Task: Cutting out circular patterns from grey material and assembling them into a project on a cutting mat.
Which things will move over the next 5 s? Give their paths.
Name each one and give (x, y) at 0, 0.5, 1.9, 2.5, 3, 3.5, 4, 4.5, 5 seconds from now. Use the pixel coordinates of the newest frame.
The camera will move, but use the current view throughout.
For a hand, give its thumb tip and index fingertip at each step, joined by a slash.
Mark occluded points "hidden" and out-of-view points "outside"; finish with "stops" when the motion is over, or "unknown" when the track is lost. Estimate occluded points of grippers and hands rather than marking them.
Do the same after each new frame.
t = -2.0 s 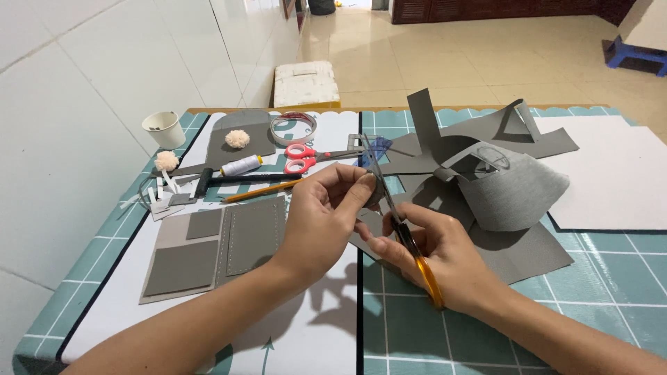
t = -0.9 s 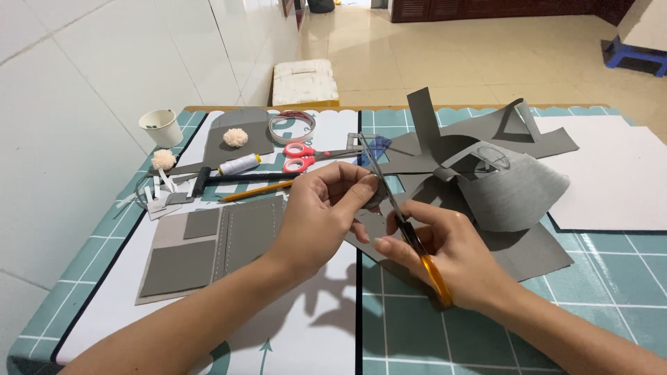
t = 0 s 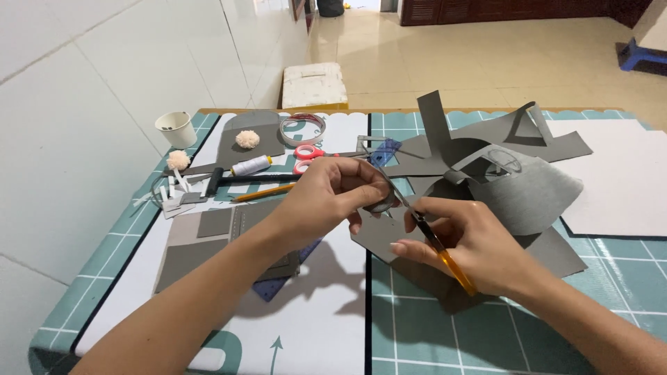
orange-handled scissors: (420, 220) (417, 224) (423, 229) (423, 229) (423, 229) (423, 229) (427, 224) (438, 230) (423, 198)
small grey disc: (381, 196) (377, 201) (386, 200) (402, 208) (406, 206) (390, 211) (388, 178) (376, 172) (366, 163)
left hand: (388, 191)/(391, 197) (383, 196)/(391, 192) (395, 213)/(408, 177) (393, 183)/(412, 166) (396, 212)/(392, 184) (394, 223)/(402, 191) (375, 195)/(387, 187) (380, 173)/(386, 163) (369, 160)/(376, 156)
right hand: (394, 246)/(415, 242) (395, 251)/(396, 240) (439, 212)/(428, 212) (414, 201)/(418, 220) (425, 201)/(416, 216) (427, 210)/(421, 219) (452, 255)/(431, 209) (461, 254)/(455, 247) (422, 220)/(399, 198)

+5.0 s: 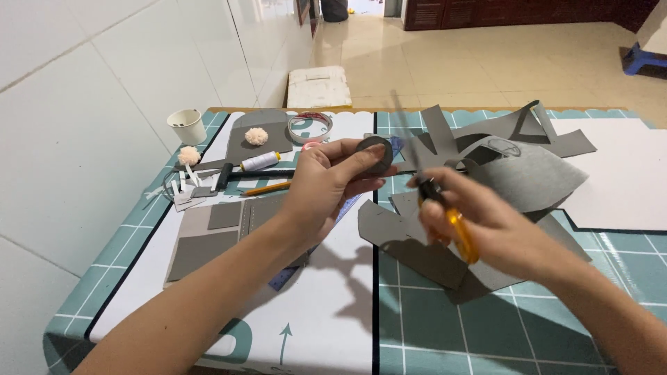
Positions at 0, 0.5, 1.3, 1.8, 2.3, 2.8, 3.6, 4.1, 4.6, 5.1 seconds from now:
orange-handled scissors: (429, 190) (411, 198) (411, 202) (412, 201) (414, 200) stops
left hand: (377, 152)/(384, 148) (381, 155)/(383, 159) (379, 159)/(385, 158) (379, 158)/(381, 161) (377, 157)/(378, 161) (377, 155)/(379, 158) (374, 153)/(380, 152) (371, 148)/(376, 150) (372, 153)/(381, 150) (377, 157)/(384, 154)
right hand: (429, 209)/(406, 190) (408, 220)/(390, 199) (404, 227)/(389, 196) (408, 226)/(390, 193) (408, 227)/(395, 195) (410, 227)/(398, 187) (411, 227)/(399, 190) (413, 226)/(401, 189) (411, 222)/(393, 188) (414, 223)/(395, 189)

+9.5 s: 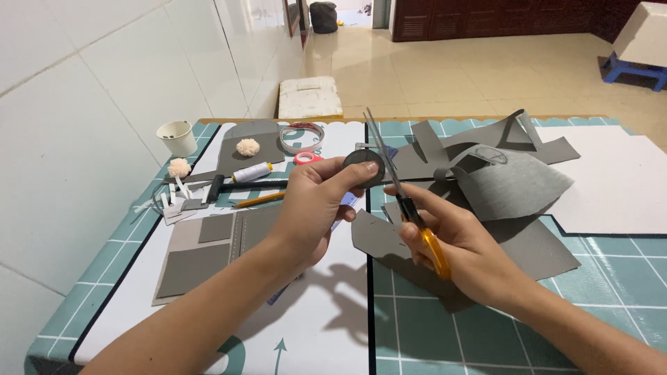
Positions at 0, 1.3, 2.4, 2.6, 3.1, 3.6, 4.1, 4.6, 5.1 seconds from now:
orange-handled scissors: (406, 203) (408, 213) (405, 213) (406, 212) (408, 204) (411, 201) (405, 212) stops
small grey disc: (364, 169) (372, 177) (370, 177) (369, 177) (369, 181) (380, 180) (369, 177) stops
left hand: (375, 167)/(373, 175) (380, 174)/(387, 175) (379, 174)/(385, 176) (377, 174)/(386, 174) (368, 173)/(361, 168) (382, 178)/(363, 156) (374, 170)/(382, 170) stops

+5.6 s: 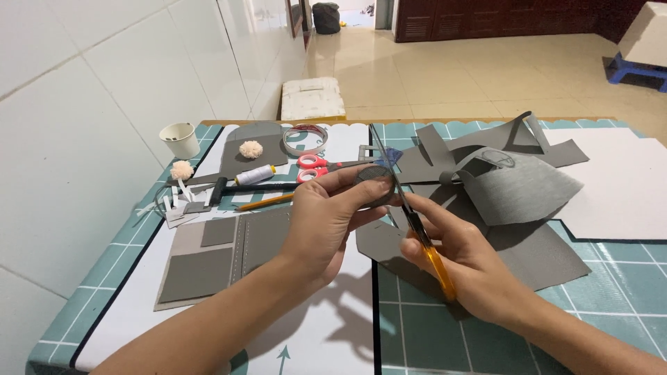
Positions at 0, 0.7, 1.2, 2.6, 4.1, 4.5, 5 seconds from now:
right hand: (406, 240)/(388, 196) (408, 239)/(384, 198) (406, 241)/(389, 197) (408, 242)/(386, 205) (409, 238)/(387, 204) (407, 239)/(385, 205) (403, 242)/(382, 208)

